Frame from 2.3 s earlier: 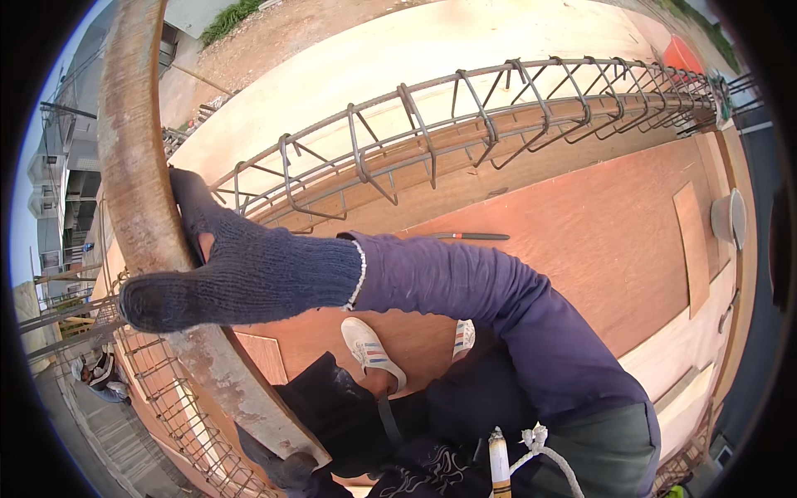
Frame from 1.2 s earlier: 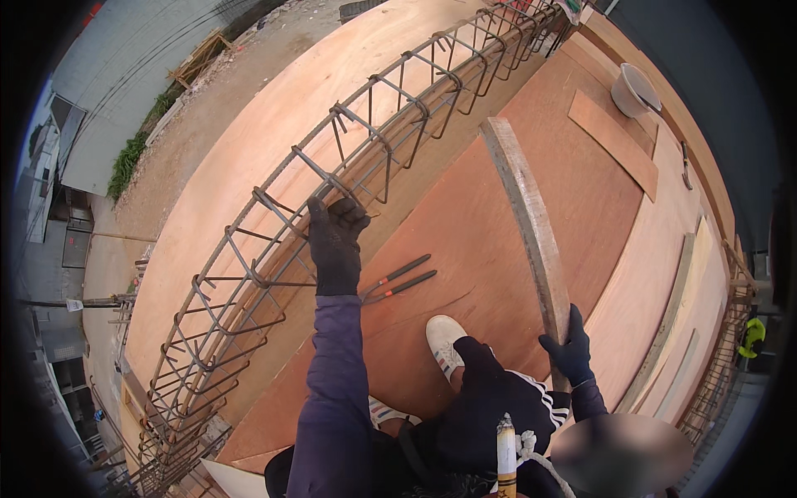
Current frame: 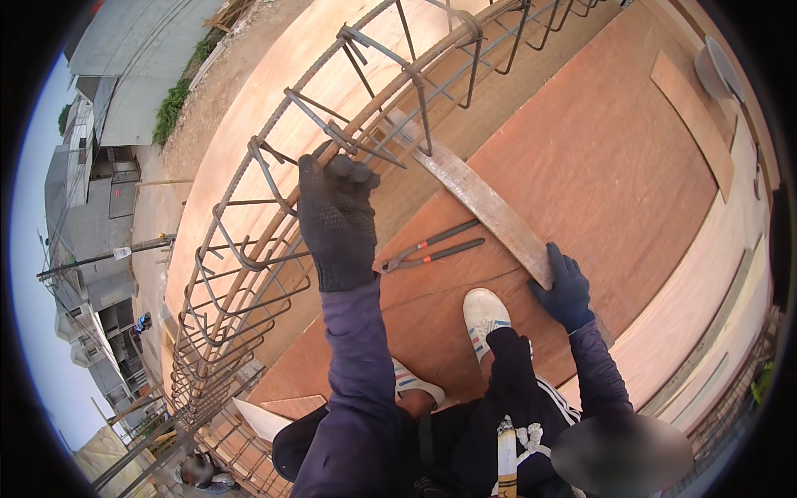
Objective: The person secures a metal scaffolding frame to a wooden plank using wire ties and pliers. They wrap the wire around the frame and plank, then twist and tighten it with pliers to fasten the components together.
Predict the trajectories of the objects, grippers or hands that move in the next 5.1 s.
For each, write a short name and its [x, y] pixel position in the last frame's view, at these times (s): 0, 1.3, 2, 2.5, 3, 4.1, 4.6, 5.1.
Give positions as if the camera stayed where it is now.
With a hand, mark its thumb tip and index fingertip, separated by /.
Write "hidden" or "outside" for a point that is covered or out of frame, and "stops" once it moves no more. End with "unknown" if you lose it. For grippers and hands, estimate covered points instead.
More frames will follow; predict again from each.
weathered wooden plank: [479, 199] [480, 197] [459, 175] [471, 181] [476, 193] [489, 129] [482, 113] [471, 116]
long steel rebar cage: [349, 118] [374, 99] [295, 182] [274, 225] [346, 122] [367, 103] [359, 111] [335, 148]
left hand: [302, 166]/[328, 161] [310, 164]/[340, 163] [332, 157]/[364, 150] [335, 132]/[376, 131] [296, 142]/[343, 134] [273, 155]/[319, 150] [293, 153]/[338, 149] [388, 205]/[399, 204]
right hand: [534, 282]/[551, 243] [506, 246]/[525, 211] [510, 238]/[531, 207] [513, 231]/[535, 199] [507, 242]/[530, 211] [500, 164]/[520, 135] [468, 105]/[479, 106] [466, 118]/[485, 99]

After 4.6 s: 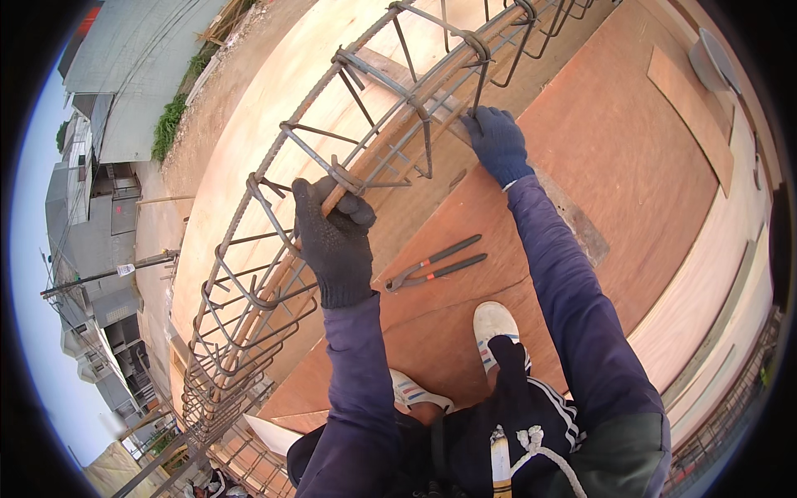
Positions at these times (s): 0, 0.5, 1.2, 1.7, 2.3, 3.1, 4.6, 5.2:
long steel rebar cage: [355, 137] [333, 175] [333, 175] [340, 169] [345, 168] [338, 183] [335, 183] [292, 237]
left hand: [292, 185]/[337, 179] [389, 230]/[401, 225] [428, 183]/[396, 169] [415, 177]/[407, 174] [426, 179]/[412, 178] [421, 185]/[402, 165] [394, 231]/[374, 231] [313, 268]/[298, 276]
right hand: [464, 119]/[476, 119] [463, 134]/[482, 113] [434, 159]/[428, 136] [442, 146]/[434, 131] [446, 148]/[441, 130] [416, 184]/[407, 163] [416, 175]/[410, 157] [377, 244]/[375, 215]

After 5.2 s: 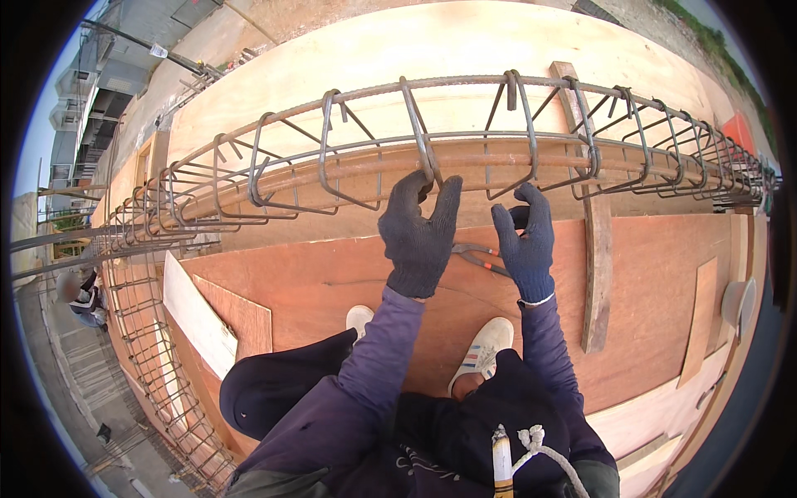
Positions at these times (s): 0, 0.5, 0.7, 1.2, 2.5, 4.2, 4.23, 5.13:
long steel rebar cage: [467, 143] [469, 136] [462, 133] [463, 130] [461, 131] [493, 134] [493, 134] [505, 130]
left hand: [458, 182]/[431, 175] [438, 182]/[430, 186] [431, 181]/[424, 185] [462, 194]/[433, 169] [521, 77]/[488, 60] [463, 266]/[453, 263] [467, 266]/[457, 262] [549, 249]/[546, 218]
right hand: [498, 210]/[516, 190] [500, 178]/[501, 173] [496, 180]/[497, 175] [494, 189]/[501, 178] [478, 196]/[482, 188] [551, 244]/[564, 238] [555, 238]/[568, 231] [567, 202]/[574, 194]

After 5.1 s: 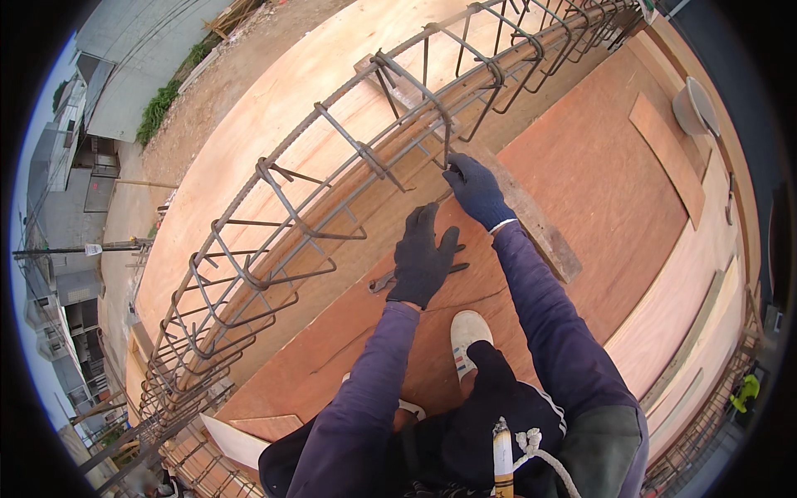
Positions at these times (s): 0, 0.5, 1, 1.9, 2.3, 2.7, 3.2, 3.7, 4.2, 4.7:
long steel rebar cage: [349, 162] [354, 162] [355, 161] [372, 130] [376, 134] [371, 151] [354, 161] [370, 147] stops
cigarette: [503, 459] [503, 459] [503, 459] [503, 459] [503, 459] [503, 459] [578, 451] [551, 286] [630, 391] [639, 376]
left hand: [452, 231]/[431, 207] [450, 171]/[420, 166] [444, 173]/[423, 172] [448, 168]/[425, 164] [452, 166]/[434, 159] [448, 167]/[434, 153] [443, 171]/[427, 157] [439, 171]/[426, 162] stops
right hand: [446, 173]/[448, 162] [486, 174]/[503, 159] unknown

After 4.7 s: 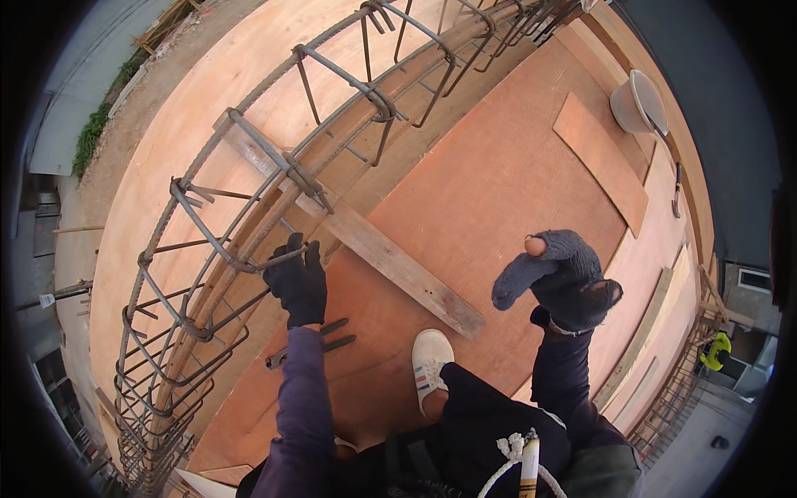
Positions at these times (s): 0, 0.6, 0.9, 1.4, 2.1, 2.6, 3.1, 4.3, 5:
long steel rebar cage: [243, 224] [265, 196] [261, 200] [260, 211] [266, 213] [271, 211] [266, 209] [259, 214] [253, 214]
right hand: [588, 270]/[517, 245] [460, 60]/[454, 70] [457, 59]/[454, 70] [458, 94]/[443, 101] [383, 147]/[377, 151] [391, 149]/[381, 143] [352, 208]/[355, 186] [343, 209]/[336, 197] [340, 209]/[334, 194]

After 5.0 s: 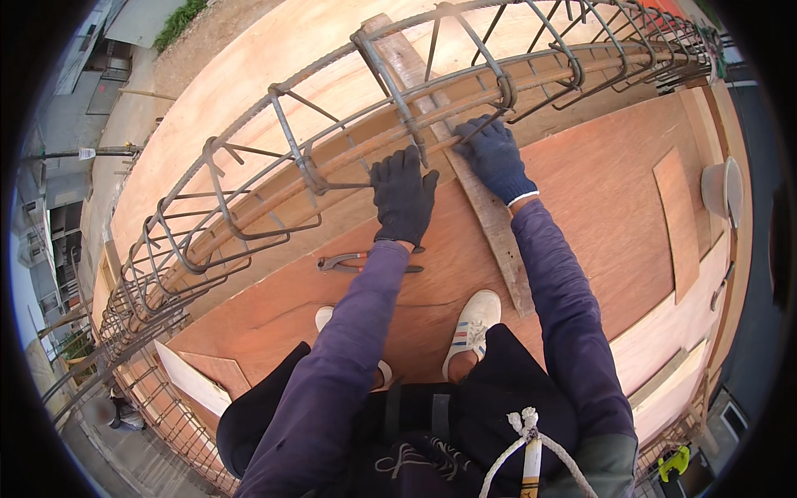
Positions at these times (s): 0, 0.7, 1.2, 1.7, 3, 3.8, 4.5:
long steel rebar cage: [374, 115] [395, 111] [399, 108] [395, 104] [397, 109] [312, 163] [312, 163]
thin tie wire: [411, 306] [411, 306] [411, 306] [411, 306] [411, 306] [411, 306] [386, 311]
left hand: [434, 172]/[416, 151] [423, 169]/[408, 158] [423, 169]/[410, 157] [421, 171]/[406, 158] [425, 173]/[408, 152] [325, 292]/[316, 295] [276, 296]/[297, 296]
right hand: [459, 147]/[459, 131] [525, 133]/[516, 130] [510, 121]/[502, 112] [505, 124]/[492, 114] [512, 120]/[504, 114] [479, 199]/[476, 195] [408, 317]/[400, 311]

